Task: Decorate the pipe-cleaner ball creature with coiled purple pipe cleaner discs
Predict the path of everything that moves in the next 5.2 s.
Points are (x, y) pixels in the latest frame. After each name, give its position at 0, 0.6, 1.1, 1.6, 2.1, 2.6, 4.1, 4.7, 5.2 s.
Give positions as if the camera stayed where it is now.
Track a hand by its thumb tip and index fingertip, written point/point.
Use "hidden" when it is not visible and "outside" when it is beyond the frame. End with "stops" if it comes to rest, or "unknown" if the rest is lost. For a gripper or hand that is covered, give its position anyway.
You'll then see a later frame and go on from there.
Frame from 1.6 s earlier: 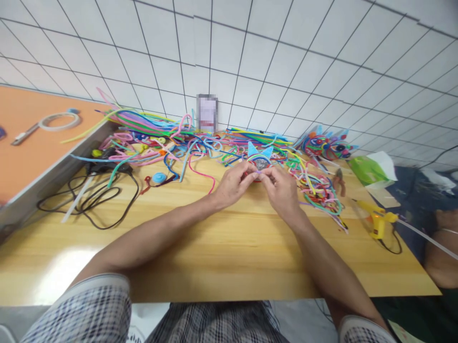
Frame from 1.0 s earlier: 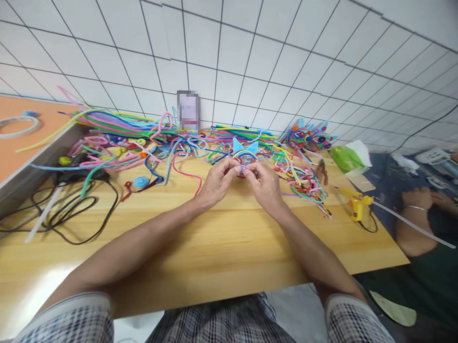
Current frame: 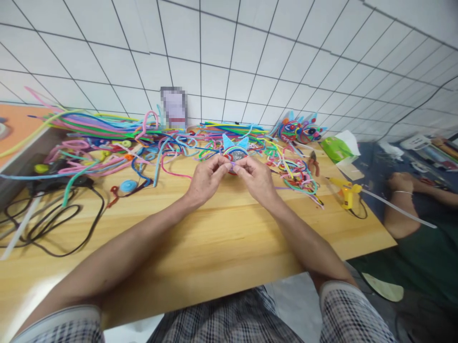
coiled purple pipe cleaner disc: (232, 166) (233, 167) (232, 166) (237, 175) (240, 181) stops
left hand: (231, 164)/(229, 170) (231, 167)/(229, 172) (233, 164)/(229, 170) (234, 174)/(233, 179) (239, 178)/(236, 183) (240, 180)/(236, 185) (240, 179)/(236, 185) (239, 177)/(237, 181) (241, 176)/(237, 181)
right hand: (233, 167)/(233, 171) (235, 169)/(234, 172) (231, 165)/(231, 170) (236, 174)/(237, 177) (241, 181)/(238, 180) (238, 181)/(240, 182) (242, 180)/(238, 172) (239, 183)/(236, 176) (238, 181)/(236, 176)

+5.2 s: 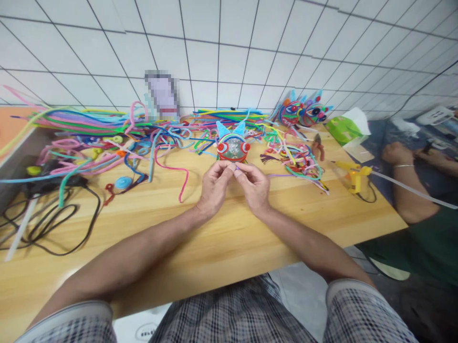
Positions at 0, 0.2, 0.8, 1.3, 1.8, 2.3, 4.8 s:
yellow hot glue gun: (359, 175) (359, 175) (359, 175) (359, 175) (359, 175) (359, 175) (320, 144)
left hand: (236, 165)/(233, 171) (237, 167)/(234, 171) (236, 169)/(233, 173) (235, 166)/(233, 172) (237, 171)/(235, 174) (235, 170)/(233, 174) (241, 176)/(238, 180)
right hand: (234, 171)/(232, 166) (236, 169)/(234, 166) (236, 171)/(233, 170) (236, 169)/(234, 169) (237, 171)/(236, 170) (235, 172)/(234, 168) (301, 154)/(310, 147)

